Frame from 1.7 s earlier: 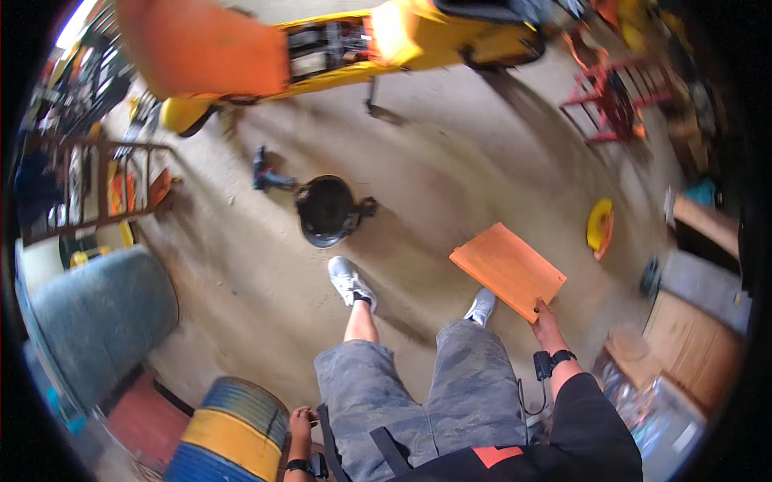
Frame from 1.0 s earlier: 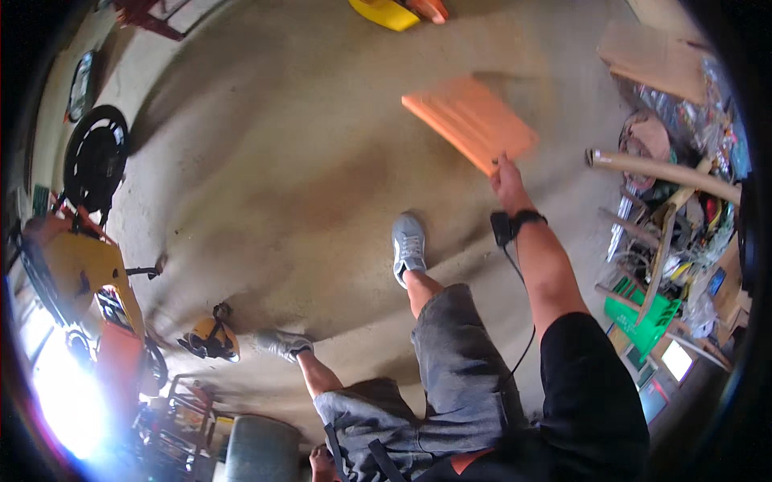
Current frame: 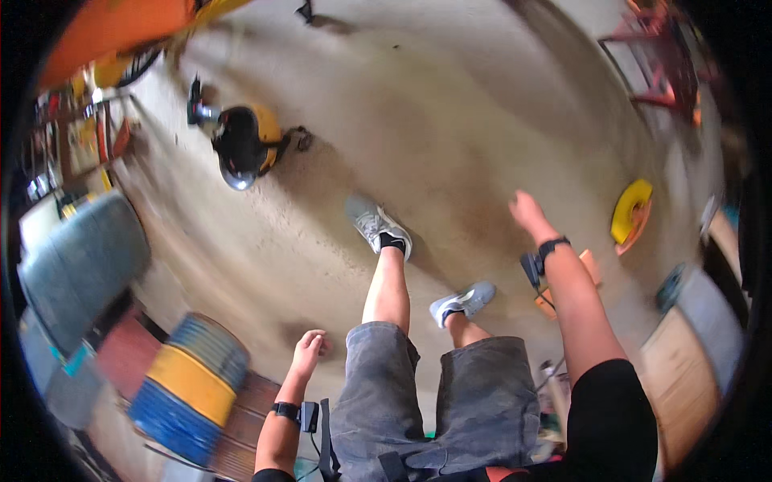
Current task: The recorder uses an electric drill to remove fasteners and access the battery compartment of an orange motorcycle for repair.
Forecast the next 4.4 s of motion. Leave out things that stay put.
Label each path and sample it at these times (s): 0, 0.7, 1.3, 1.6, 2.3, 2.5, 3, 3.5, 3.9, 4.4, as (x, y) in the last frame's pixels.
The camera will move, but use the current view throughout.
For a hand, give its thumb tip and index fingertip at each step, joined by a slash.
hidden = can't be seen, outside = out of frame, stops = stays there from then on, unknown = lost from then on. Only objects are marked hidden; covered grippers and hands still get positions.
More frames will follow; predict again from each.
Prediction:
left hand: (318, 337)/(324, 335) (418, 399)/(423, 398) (490, 381)/(495, 378) (514, 378)/(516, 372) (404, 408)/(403, 397) (290, 410)/(286, 400) (209, 399)/(211, 386) (202, 374)/(209, 365) (129, 308)/(134, 300) (243, 400)/(250, 403)
right hand: (512, 201)/(517, 195) (406, 53)/(413, 37) (269, 126)/(273, 120) (282, 138)/(290, 131) outside (615, 53)/(586, 39) (429, 37)/(445, 57) (203, 70)/(223, 66) (167, 118)/(190, 89) (222, 116)/(225, 86)

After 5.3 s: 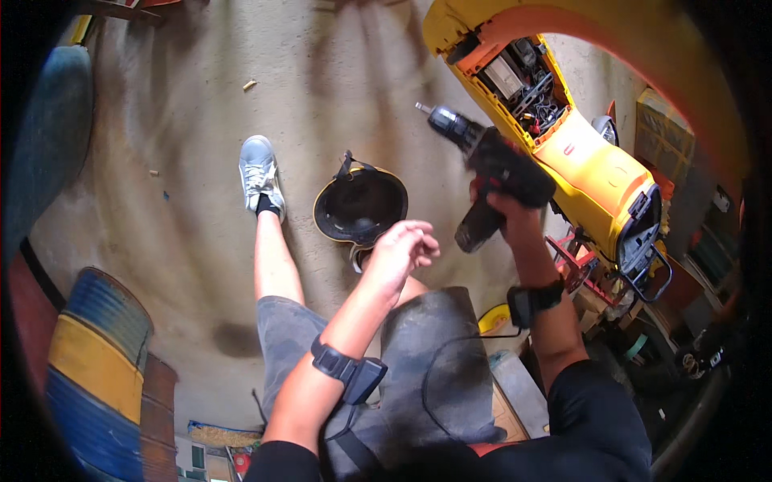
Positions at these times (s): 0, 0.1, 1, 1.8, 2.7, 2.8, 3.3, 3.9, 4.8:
blue and black cordless drill: (495, 169) (503, 146) (516, 111) (513, 110) (516, 112) (516, 112) (515, 111) (520, 105) (518, 102)
left hand: (418, 230)/(429, 229) (417, 248)/(426, 247) (387, 237)/(395, 236) (386, 233)/(395, 233) (383, 231)/(393, 231) (383, 231)/(393, 231) (384, 225)/(393, 225) stops
right hand: (490, 197)/(489, 152) (500, 162)/(490, 134) (507, 113)/(512, 94) (509, 114)/(514, 97) (512, 113)/(516, 100) (511, 112)/(514, 100) (511, 112)/(515, 106) (516, 105)/(520, 99) (509, 103)/(508, 95)

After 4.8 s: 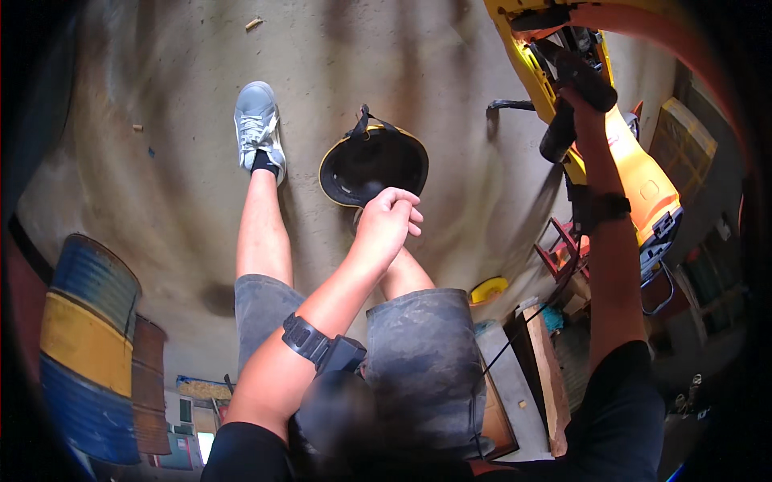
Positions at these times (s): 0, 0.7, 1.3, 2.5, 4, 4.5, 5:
blue and black cordless drill: (575, 89) (578, 89) (583, 102) (545, 179) (593, 162) (579, 113) (579, 102)
yellow helmet with black lining: (373, 165) (373, 165) (373, 165) (374, 162) (396, 32) stops
left hand: (406, 202)/(417, 202) (404, 200)/(415, 200) (406, 190)/(418, 190) (334, 164)/(318, 154) (527, 43)/(537, 46) (521, 47)/(529, 45) (532, 49)/(539, 43)
right hand: (562, 87)/(561, 77) (567, 89)/(565, 82) (576, 109)/(573, 96) (563, 210)/(534, 176) (588, 170)/(585, 147) (573, 113)/(573, 97) (572, 104)/(573, 88)

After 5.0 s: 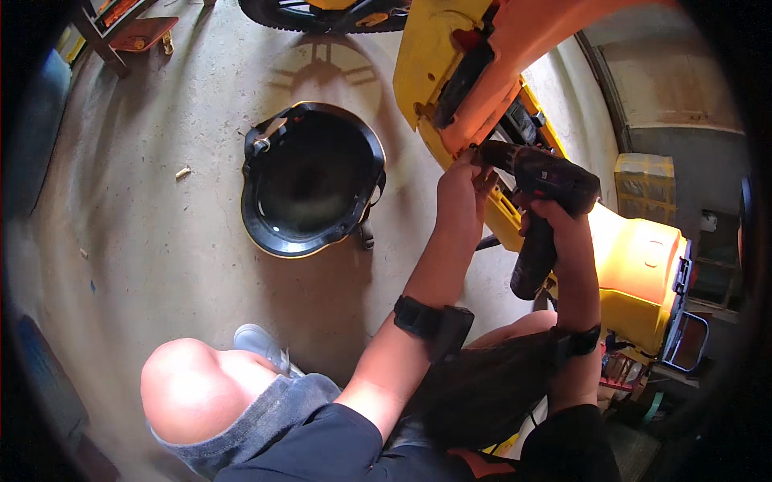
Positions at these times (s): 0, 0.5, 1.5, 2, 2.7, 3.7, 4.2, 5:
blue and black cordless drill: (545, 198) (544, 185) (557, 186) (586, 197) (600, 217) (607, 236) stops
left hand: (472, 159)/(479, 149) (459, 159)/(464, 158) (456, 158)/(465, 154) (476, 156)/(465, 153) (466, 148)/(455, 141) (466, 146)/(458, 140) (470, 147)/(462, 145) (464, 145)/(454, 147)
right hand: (538, 204)/(532, 184) (537, 194)/(533, 180) (548, 194)/(541, 181) (576, 201)/(569, 187) (594, 219)/(581, 202) (604, 238)/(591, 225) (600, 238)/(590, 219) (599, 244)/(590, 228)

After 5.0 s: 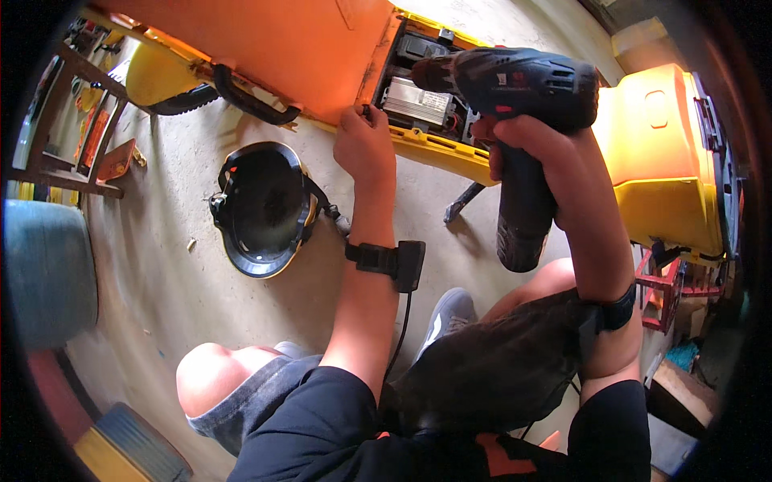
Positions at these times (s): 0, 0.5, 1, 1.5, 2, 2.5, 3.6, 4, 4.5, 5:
blue and black cordless drill: (521, 113) (506, 113) (585, 192) (587, 198) (585, 192) (583, 191) (592, 176) (612, 187) (599, 185) (596, 183)
left hand: (373, 110)/(361, 118) (283, 156)/(285, 158) (412, 135)/(411, 131) (513, 171)/(508, 151) (511, 173)/(507, 152) (514, 172)/(509, 153) (504, 160)/(507, 154) (510, 145)/(505, 142) (256, 177)/(252, 184) (336, 135)/(333, 125)
right hand: (510, 129)/(496, 116) (489, 129)/(473, 114) (573, 207)/(566, 180) (578, 206)/(572, 191) (578, 200)/(568, 185) (577, 197)/(567, 184) (585, 180)/(578, 177) (606, 197)/(595, 183) (590, 193)/(585, 182) (590, 189)/(584, 180)

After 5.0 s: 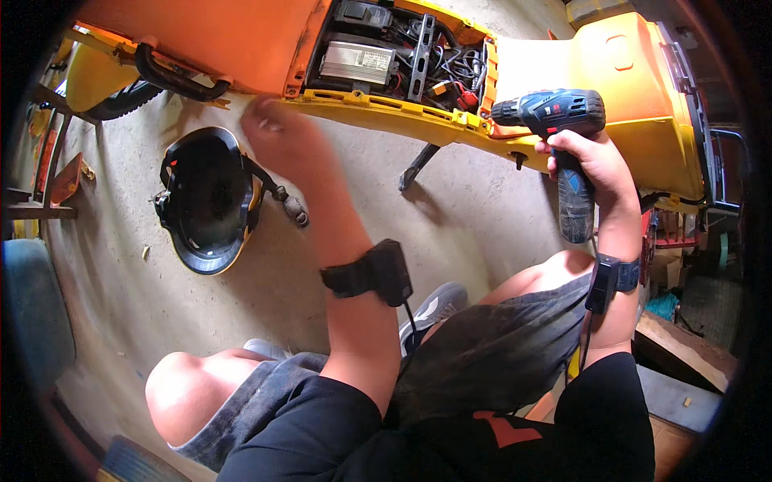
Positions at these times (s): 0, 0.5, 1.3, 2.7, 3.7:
blue and black cordless drill: (561, 130) (561, 125) (554, 112) (516, 10) (525, 17)
left hand: (271, 106)/(268, 97) (470, 102)/(473, 103) (463, 119)/(471, 104) (434, 122)/(429, 105) (432, 122)/(429, 105)
right hand: (555, 137)/(547, 129) (551, 133)/(548, 131) (540, 118)/(539, 122) (501, 1)/(504, 9) (513, 12)/(511, 21)

